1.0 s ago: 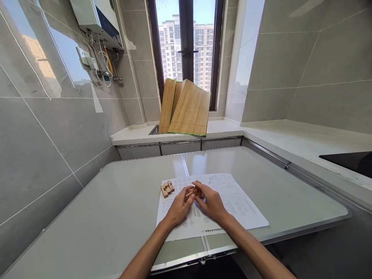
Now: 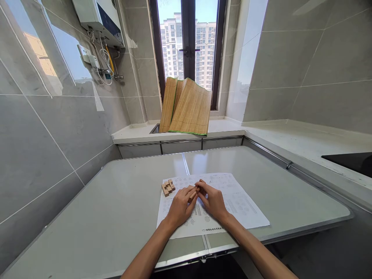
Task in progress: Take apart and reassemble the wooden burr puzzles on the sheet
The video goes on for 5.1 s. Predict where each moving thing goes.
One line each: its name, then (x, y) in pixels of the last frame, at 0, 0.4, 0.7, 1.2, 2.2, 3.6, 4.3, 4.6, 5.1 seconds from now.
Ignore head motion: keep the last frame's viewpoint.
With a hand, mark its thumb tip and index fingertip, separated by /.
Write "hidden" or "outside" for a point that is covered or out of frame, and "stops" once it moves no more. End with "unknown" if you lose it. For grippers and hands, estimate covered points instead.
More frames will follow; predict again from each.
reddish-brown notched wooden slat: hidden hidden (187, 193) (186, 197) hidden hidden (164, 211) stops
reddish-brown notched wooden slat: hidden (198, 192) (198, 192) (198, 192) (182, 209) (170, 211) (170, 207) stops
reddish-brown slotted wooden slat: (197, 189) (207, 183) (205, 182) (202, 183) (187, 206) (175, 207) (177, 204) stops
left hand: (196, 197)/(202, 190) (194, 195)/(199, 189) (190, 190)/(188, 202) (188, 191)/(183, 207) (190, 210)/(190, 202) (175, 198)/(174, 193) (166, 188)/(162, 186) stops
right hand: (199, 192)/(195, 186) (206, 183)/(205, 176) (206, 184)/(206, 173) (206, 185)/(202, 183) (197, 194)/(197, 200) (209, 207)/(208, 213) (209, 206)/(208, 210) (211, 204)/(209, 209) (213, 207)/(211, 209)

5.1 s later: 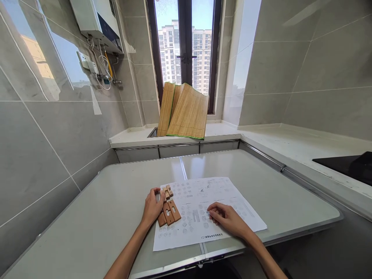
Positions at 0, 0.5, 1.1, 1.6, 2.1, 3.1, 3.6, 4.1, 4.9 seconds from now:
pale notched wooden block: hidden hidden hidden hidden hidden (189, 204) (198, 209) (198, 207) (197, 199)
pale notched wooden block: (170, 191) (170, 191) (170, 191) (170, 191) (169, 190) (195, 202) (209, 210) (210, 204) (215, 203)
left hand: (164, 192)/(161, 191) (164, 193)/(161, 191) (167, 194)/(162, 191) (170, 197)/(162, 189) (177, 193)/(168, 182) (198, 214)/(194, 192) (207, 228)/(205, 198) (203, 220)/(201, 202) (203, 213)/(199, 193)
right hand: (210, 212)/(208, 214) (210, 210)/(209, 215) (211, 212)/(209, 216) (211, 212)/(210, 217) (212, 211)/(210, 216) (213, 208)/(211, 211) (213, 207)/(213, 208) (210, 212)/(212, 209) (215, 207)/(214, 200)

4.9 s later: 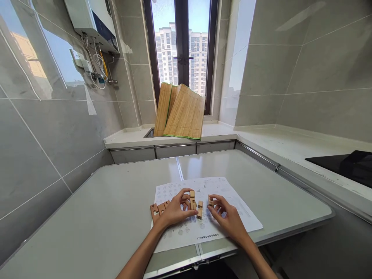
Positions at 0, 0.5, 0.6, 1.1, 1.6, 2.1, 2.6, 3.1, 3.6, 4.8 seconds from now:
pale notched wooden block: (192, 200) (195, 203) (197, 203) (201, 208) (202, 210) (197, 202) (192, 197) (199, 208) (200, 210) (203, 214)
pale notched wooden block: (211, 203) (208, 202) (206, 204) (204, 206) (202, 206) (196, 200) (191, 196) (199, 206) (199, 207) (200, 210)
left hand: (198, 214)/(194, 193) (203, 216)/(198, 196) (205, 218)/(200, 197) (208, 224)/(204, 200) (209, 228)/(206, 204) (204, 215)/(198, 195) (199, 208)/(193, 191) (206, 223)/(202, 200) (208, 228)/(203, 202) (210, 233)/(209, 205)
right hand: (210, 207)/(209, 201) (215, 204)/(210, 202) (212, 207)/(208, 205) (208, 210)/(205, 205) (207, 211)/(207, 208) (207, 210)/(207, 205) (202, 217)/(201, 213) (209, 210)/(209, 207) (211, 208)/(210, 205) (210, 211)/(206, 208)

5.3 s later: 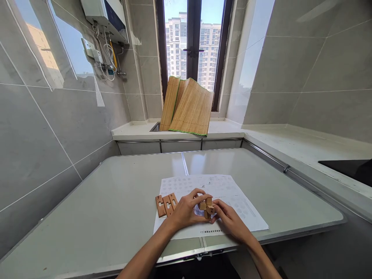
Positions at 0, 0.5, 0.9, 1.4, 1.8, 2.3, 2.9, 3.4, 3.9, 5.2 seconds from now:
reddish-brown notched wooden slat: (168, 205) (168, 205) (168, 205) (168, 205) (168, 205) (168, 205) (185, 194) (192, 190) (197, 190) (195, 193)
reddish-brown slotted wooden slat: (174, 201) (174, 201) (174, 201) (174, 201) (172, 203) (174, 202) (193, 203) (197, 198) (194, 201) (192, 185)
pale notched wooden block: (208, 208) (214, 193) (225, 179) stops
pale notched wooden block: (210, 208) (214, 194) (225, 180) stops
pale notched wooden block: (205, 205) (212, 193) (223, 179) (225, 179) stops
left hand: (213, 222)/(214, 198) (188, 213)/(185, 186) (178, 216)/(173, 191) (171, 217)/(167, 191) (166, 219)/(164, 194) (166, 218)/(162, 194) (193, 213)/(187, 185) (192, 203)/(194, 185) (186, 186)/(192, 190) (188, 192)/(192, 183)
right hand: (214, 205)/(210, 210) (220, 194)/(216, 195) (229, 178)/(229, 181) (224, 180)/(224, 178) (178, 213)/(176, 206) (185, 208)/(182, 206) (199, 200)/(196, 208) (200, 196)/(197, 203) (200, 197)/(200, 203) (201, 198)/(196, 197)

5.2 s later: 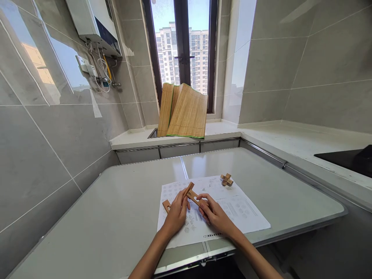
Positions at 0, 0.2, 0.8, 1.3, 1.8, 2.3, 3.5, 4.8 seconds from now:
reddish-brown slotted wooden slat: (188, 191) (188, 190) (191, 191) (200, 198) stops
left hand: (188, 197)/(191, 187) (188, 198)/(192, 186) (188, 202)/(191, 186) (193, 210)/(202, 194) (193, 209)/(199, 197) (193, 208)/(200, 197) (193, 209)/(195, 195) (171, 208)/(166, 209)
right hand: (201, 202)/(197, 201) (201, 203)/(197, 202) (200, 203)/(198, 200) (199, 204)/(200, 211) (198, 205)/(200, 213) (199, 202)/(200, 210) (201, 199)/(202, 207) (201, 198)/(202, 207)

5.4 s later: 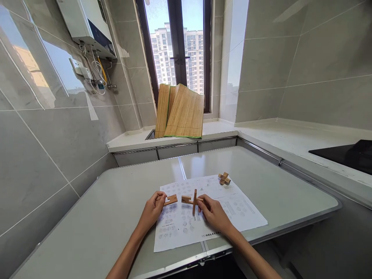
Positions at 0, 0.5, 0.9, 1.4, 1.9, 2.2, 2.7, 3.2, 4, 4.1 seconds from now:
reddish-brown notched wooden slat: (170, 200) (183, 200) (188, 211) (189, 215) (188, 218) (193, 199) (201, 189) (199, 190) (194, 193) (193, 193)
reddish-brown notched wooden slat: (191, 201) (186, 212) (184, 217) (184, 216) (183, 216) (190, 203) (198, 189) (196, 190) (195, 195) (195, 195)
reddish-brown slotted wooden slat: (195, 202) (191, 213) (192, 218) (191, 213) (191, 209) (191, 206) (202, 188) (200, 188) (195, 190) (195, 190)
left hand: (166, 196)/(166, 200) (181, 183)/(182, 194) (193, 195)/(192, 194) (193, 199)/(193, 198) (194, 199)/(192, 200) (183, 184)/(193, 195) (197, 198)/(203, 192) (200, 201)/(202, 190) (197, 201)/(195, 188) (196, 200)/(195, 188)
right hand: (199, 201)/(197, 206) (194, 208)/(193, 213) (194, 212)/(190, 217) (193, 214)/(191, 216) (194, 215)/(195, 217) (199, 203)/(199, 205) (206, 193)/(204, 197) (204, 195)/(206, 199) (201, 199)/(204, 203) (201, 199)/(204, 204)

